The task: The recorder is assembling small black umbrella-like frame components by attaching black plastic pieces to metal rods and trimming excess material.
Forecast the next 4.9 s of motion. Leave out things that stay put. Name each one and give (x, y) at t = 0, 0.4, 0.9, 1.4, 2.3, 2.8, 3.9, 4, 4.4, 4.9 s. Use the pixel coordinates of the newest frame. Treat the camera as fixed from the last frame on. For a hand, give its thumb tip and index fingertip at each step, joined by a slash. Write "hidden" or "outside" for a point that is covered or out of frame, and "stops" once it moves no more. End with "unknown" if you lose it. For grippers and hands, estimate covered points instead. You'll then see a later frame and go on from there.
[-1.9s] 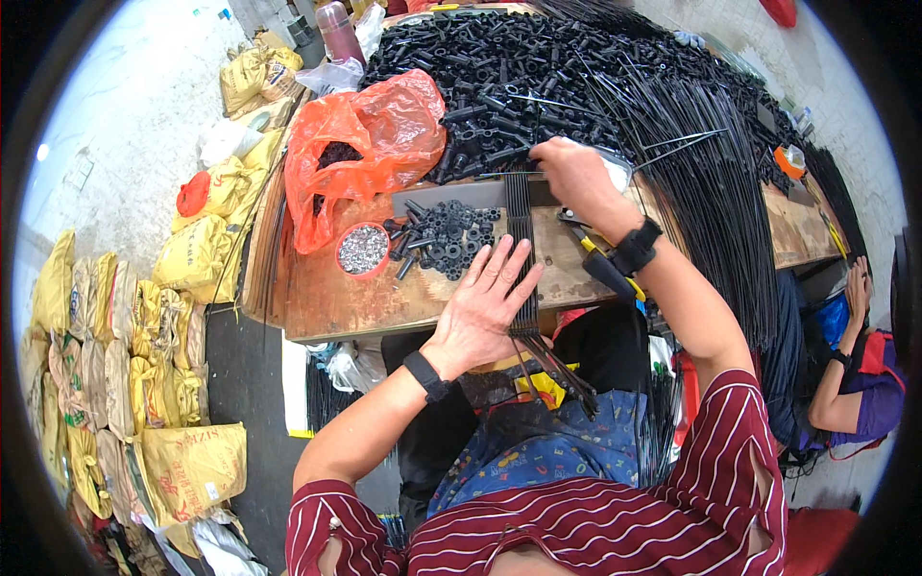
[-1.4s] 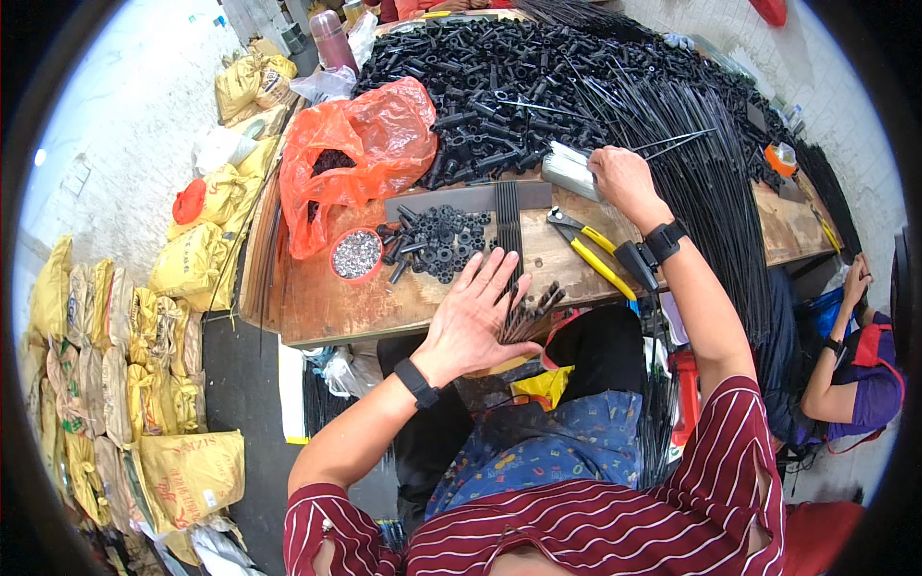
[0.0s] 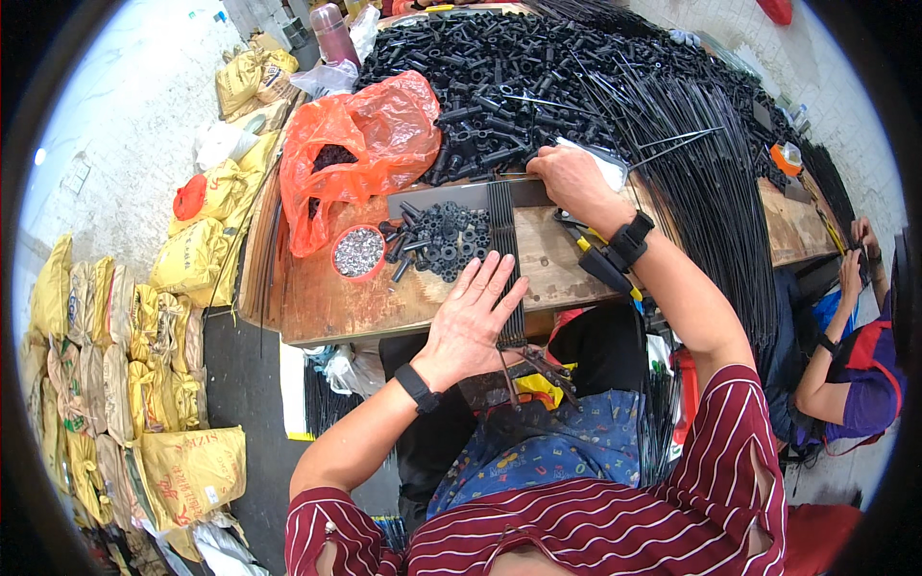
bundle of black umbrella ribs: (506, 256) (506, 255) (506, 255) (507, 254) (511, 255) (514, 257) (524, 262) stops
right hand: (547, 174)/(536, 174) (546, 174)/(534, 173) (530, 175)/(525, 173) (535, 171)/(524, 166) (543, 175)/(536, 174) (547, 177)/(542, 175) (517, 174)/(519, 177) (508, 172)/(511, 176) (524, 175)/(521, 175) (492, 198)/(505, 200)

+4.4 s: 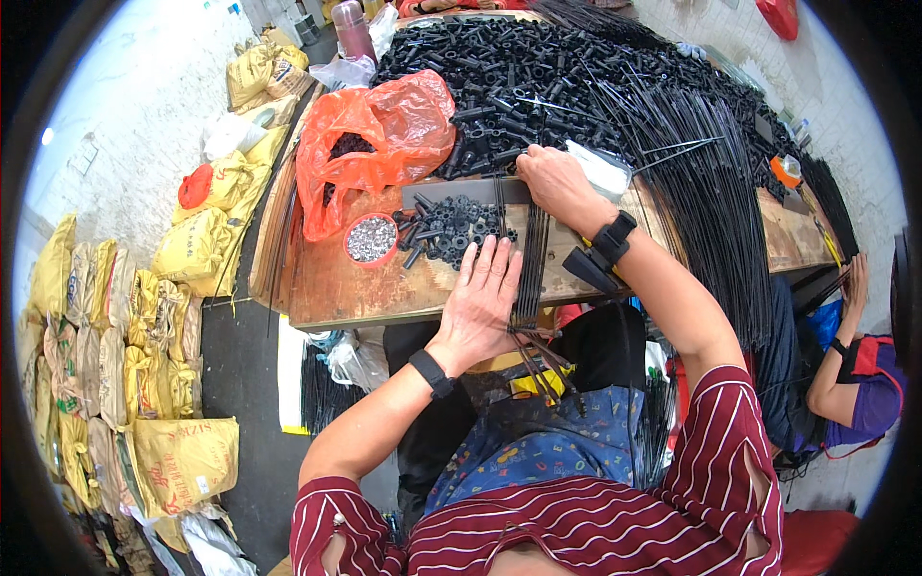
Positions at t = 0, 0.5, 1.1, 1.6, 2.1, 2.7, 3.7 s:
single black umbrella rib: hidden (504, 225) (516, 237) (546, 245) (551, 246) (588, 206) outside
left hand: (544, 332)/(515, 253) (544, 333)/(516, 253) (545, 331)/(512, 244) (544, 331)/(523, 250) (545, 330)/(539, 263) (550, 328)/(550, 261) (544, 326)/(540, 249)
right hand: (534, 174)/(531, 174) (502, 195)/(514, 198) (513, 179)/(510, 193) (537, 171)/(528, 183) (547, 169)/(532, 181) (603, 127)/(590, 133) outside

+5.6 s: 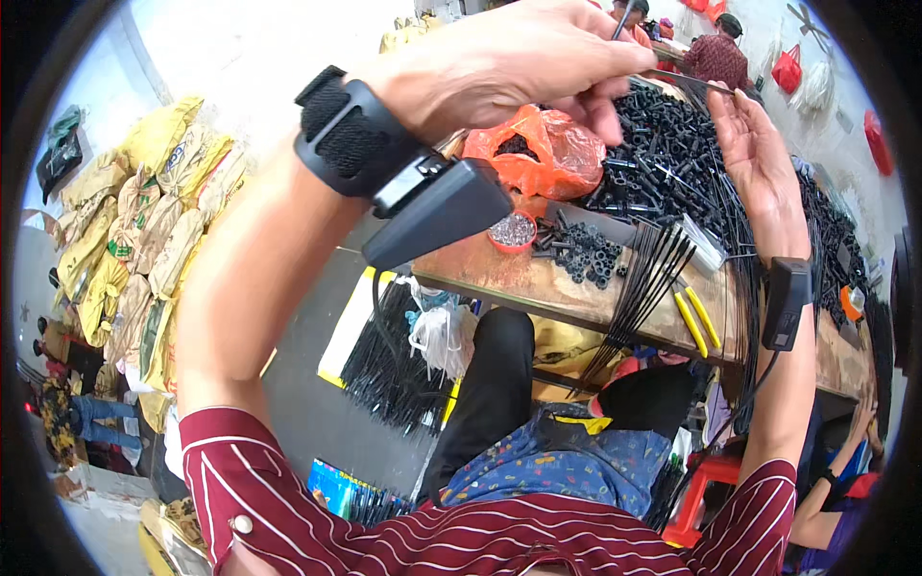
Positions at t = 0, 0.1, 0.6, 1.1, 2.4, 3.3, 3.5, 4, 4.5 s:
single black umbrella rib: (655, 72) (607, 53) (436, 76) (452, 141) hidden hidden hidden hidden hidden
single black umbrella rib: hidden hidden hidden hidden (720, 328) (781, 219) (739, 160) (626, 34) (607, 44)
left hand: (663, 54)/(643, 99) (599, 37)/(585, 72) (438, 87)/(437, 87) (450, 151)/(443, 153) (565, 358)/(584, 285) (582, 238)/(587, 200) (640, 109)/(618, 86) outside (591, 28)/(609, 51)
right hand: (740, 97)/(727, 89) (725, 109)/(708, 104) (755, 208)/(750, 207) (754, 233)/(750, 231) (725, 309)/(732, 315) (780, 222)/(775, 227) (748, 184)/(751, 179) (750, 152)/(750, 136) (720, 152)/(719, 142)

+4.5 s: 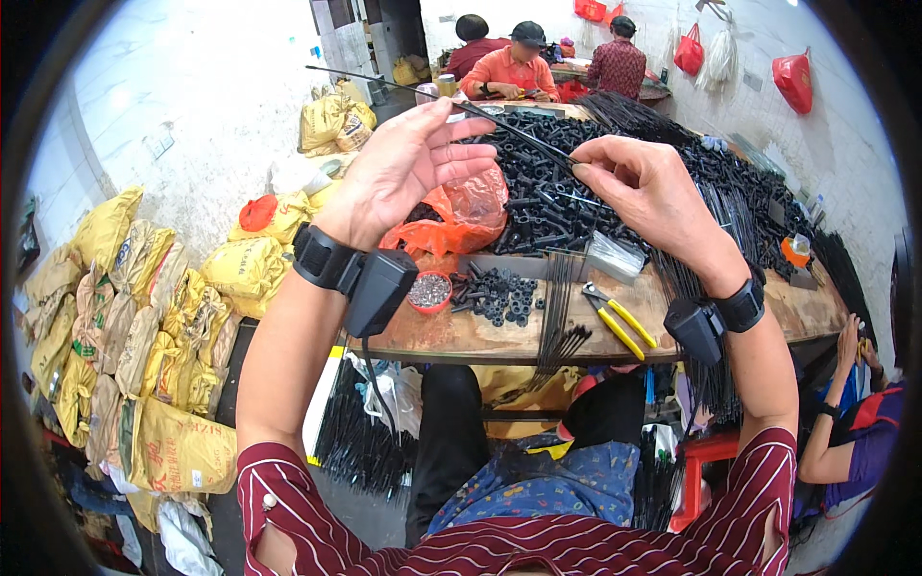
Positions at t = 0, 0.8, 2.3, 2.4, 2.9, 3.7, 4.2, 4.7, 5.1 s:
single black umbrella rib: (461, 105) (450, 113) (475, 286) (486, 316) (528, 330) (545, 304) hidden hidden hidden
left hand: (445, 93)/(470, 107) (428, 94)/(442, 103) (494, 286)/(488, 283) (502, 309)/(498, 308) (525, 386)/(526, 359) (550, 391)/(546, 322) (547, 387)/(543, 316) (555, 392)/(576, 333) (565, 389)/(572, 331)
right hand: (588, 174)/(587, 163) (585, 181)/(581, 177) (536, 226)/(520, 224) (538, 225)/(520, 225) (524, 258)/(535, 272) (558, 246)/(555, 253) (582, 261)/(581, 261) (584, 259)/(578, 258) (591, 262)/(583, 260)

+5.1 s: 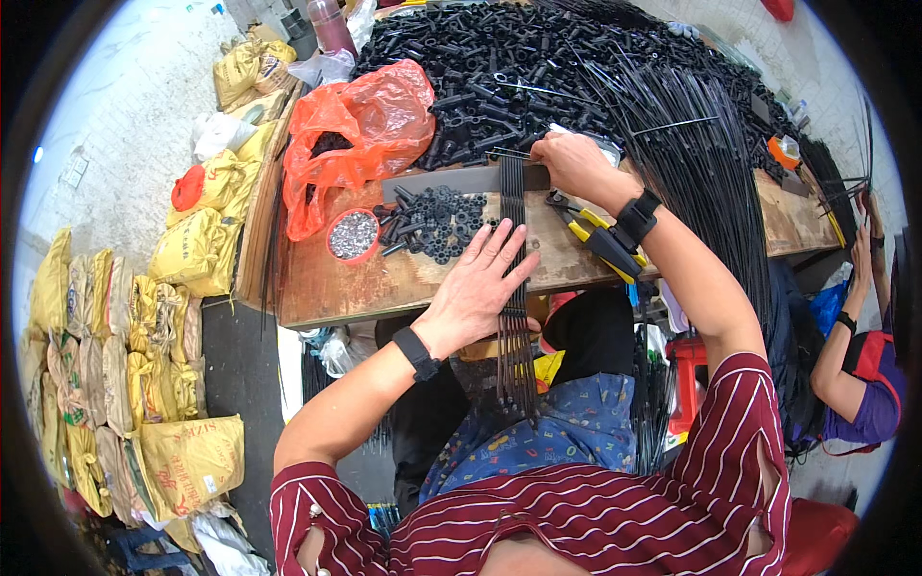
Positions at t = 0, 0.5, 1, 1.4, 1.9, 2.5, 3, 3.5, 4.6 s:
left hand: (538, 325)/(538, 253) (535, 326)/(535, 251) (533, 327)/(533, 251) (534, 328)/(531, 254) (531, 330)/(531, 253) (531, 329)/(528, 249) (531, 328)/(517, 244) (528, 329)/(516, 242) (524, 329)/(528, 260)

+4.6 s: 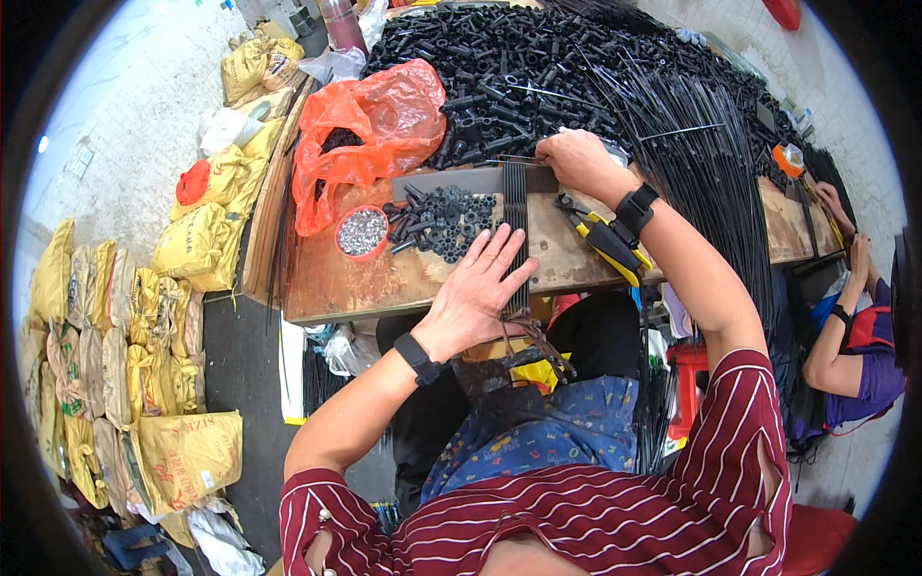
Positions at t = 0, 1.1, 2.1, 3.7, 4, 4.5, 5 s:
bundle of black umbrella ribs: (516, 240) (517, 243) hidden (521, 252) (518, 255) (518, 262) (517, 267)
thin metal wire: hidden hidden hidden hidden hidden (589, 135) (553, 192)
right hand: (554, 162)/(546, 160) (557, 160)/(558, 163) (548, 157)/(542, 157) (592, 156)/(596, 156) (589, 149)/(593, 152) (612, 147)/(606, 141) (596, 197)/(589, 188)

